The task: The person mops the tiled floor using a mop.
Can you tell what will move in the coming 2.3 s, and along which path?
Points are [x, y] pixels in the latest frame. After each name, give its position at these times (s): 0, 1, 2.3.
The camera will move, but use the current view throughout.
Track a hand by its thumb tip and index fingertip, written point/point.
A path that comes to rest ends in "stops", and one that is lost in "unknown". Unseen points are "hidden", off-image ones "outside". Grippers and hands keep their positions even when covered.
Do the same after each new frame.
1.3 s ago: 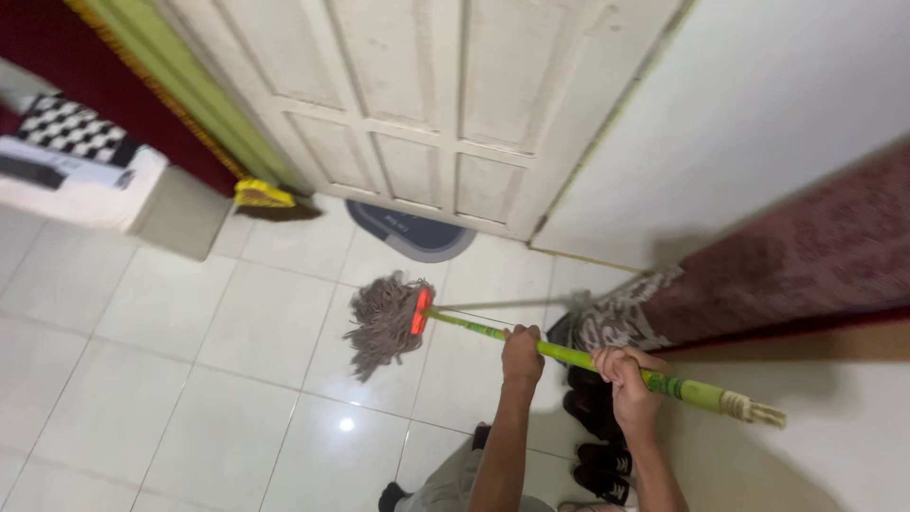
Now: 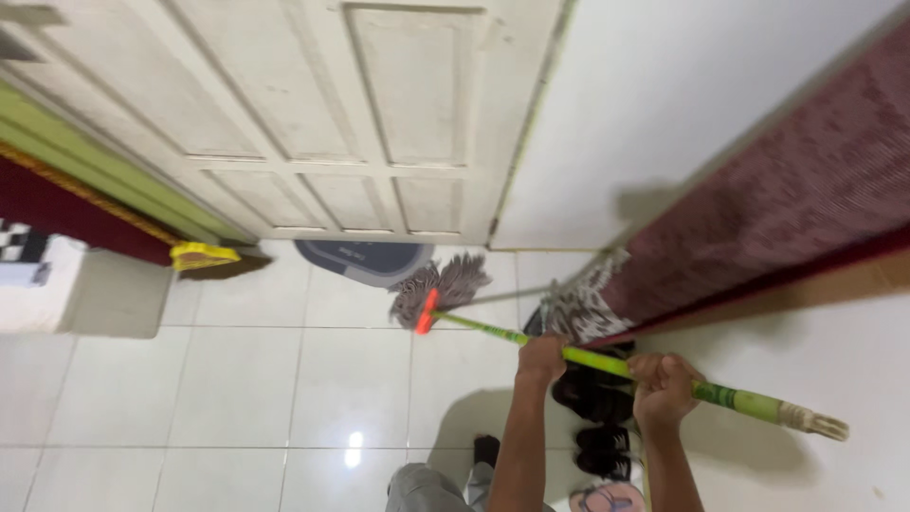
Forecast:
green-handled string mop: [512, 336] [208, 267] [6, 221]
left hand: [555, 357]/[568, 343] [227, 292]/[215, 279] outside
right hand: [671, 361]/[662, 384] [230, 209]/[235, 223] outside

